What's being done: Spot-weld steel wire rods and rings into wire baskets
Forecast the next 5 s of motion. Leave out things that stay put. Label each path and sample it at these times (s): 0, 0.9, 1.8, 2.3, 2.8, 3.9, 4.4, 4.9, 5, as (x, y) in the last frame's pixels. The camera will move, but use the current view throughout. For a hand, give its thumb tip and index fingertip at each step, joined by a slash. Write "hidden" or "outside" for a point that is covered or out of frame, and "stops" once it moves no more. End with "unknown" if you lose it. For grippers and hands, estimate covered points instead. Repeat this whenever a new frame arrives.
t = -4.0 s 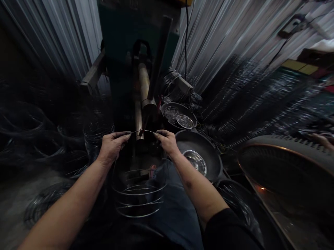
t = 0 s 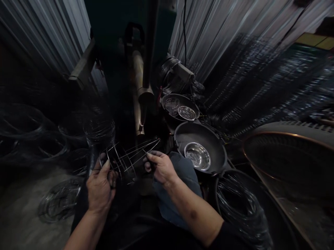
steel wire basket with loop handle: (125, 160) (127, 139) (124, 138) (120, 140) (125, 177) (134, 161) (127, 166) (122, 164) (125, 162)
short steel rod: (146, 152) (143, 128) (139, 127) (138, 131) hidden hidden hidden hidden hidden
short steel rod: hidden hidden hidden hidden hidden hidden hidden (194, 160) (174, 152)
left hand: (111, 160)/(110, 165) (115, 135)/(114, 136) (114, 129)/(111, 136) (113, 130)/(110, 137) (108, 191)/(113, 168) (127, 159)/(119, 154) (120, 167)/(113, 160) (116, 167)/(109, 160) (117, 167)/(109, 158)
right hand: (147, 154)/(148, 154) (142, 130)/(147, 133) (133, 128)/(137, 132) (129, 138)/(133, 137) (133, 162)/(133, 166) unknown

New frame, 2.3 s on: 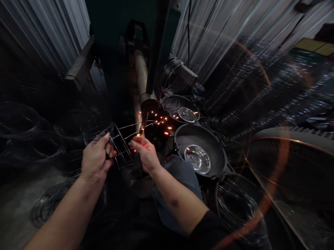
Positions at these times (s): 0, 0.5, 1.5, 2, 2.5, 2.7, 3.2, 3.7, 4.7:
steel wire basket with loop handle: (121, 144) (125, 185) (134, 166) (127, 171) (122, 169) (125, 167) (126, 159) (134, 165) (138, 149)
short steel rod: hidden hidden hidden hidden (196, 164) (176, 156) (151, 147) (145, 152) (149, 143)
left hand: (113, 133)/(109, 140) (106, 200)/(111, 174) (128, 165)/(119, 158) (120, 173)/(112, 164) (115, 174)/(108, 164) (117, 173)/(108, 163) (118, 163)/(109, 154) (119, 169)/(104, 160) (140, 151)/(139, 142)
right hand: (130, 142)/(134, 140) (134, 168)/(134, 172) unknown

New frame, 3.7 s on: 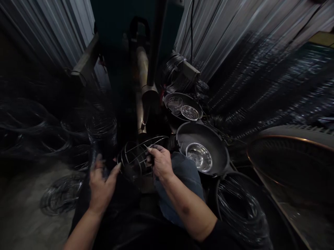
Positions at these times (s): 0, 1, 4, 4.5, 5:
steel wire basket with loop handle: (135, 158) (139, 143) hidden hidden (139, 179)
yellow-handled pliers: hidden hidden hidden (220, 194) (175, 194)
short steel rod: (146, 147) (150, 137) hidden hidden hidden
left hand: (121, 162)/(107, 153) (141, 145)/(140, 137) unknown
right hand: (149, 148)/(149, 150) (149, 138)/(151, 141) (205, 177)/(207, 173) (221, 199)/(215, 192) (182, 228)/(177, 204)

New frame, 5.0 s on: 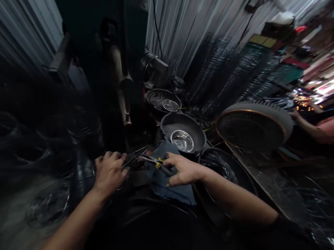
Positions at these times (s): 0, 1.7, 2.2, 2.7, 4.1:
steel wire basket with loop handle: (129, 162) hidden hidden (135, 150) (122, 130)
yellow-handled pliers: (158, 163) (197, 145) stops
right hand: (167, 187)/(162, 173) (197, 150)/(196, 148) (182, 145)/(180, 142) unknown

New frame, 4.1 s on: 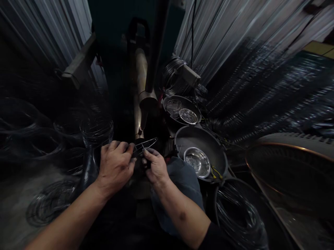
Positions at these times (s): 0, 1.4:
steel wire basket with loop handle: (133, 151) (123, 149)
left hand: (133, 156)/(134, 144) (134, 134)/(132, 131)
right hand: (143, 151)/(145, 151) (133, 152)/(135, 150)

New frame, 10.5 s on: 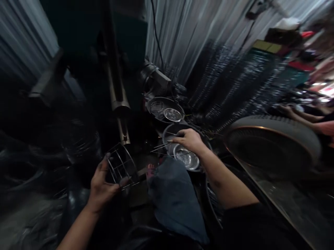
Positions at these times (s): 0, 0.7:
steel wire basket with loop handle: (123, 167) (121, 154)
thin steel wire piece: (161, 146) (141, 129)
left hand: (126, 174)/(110, 153) (123, 163)/(105, 142)
right hand: (170, 139)/(176, 140) (138, 135)/(150, 136)

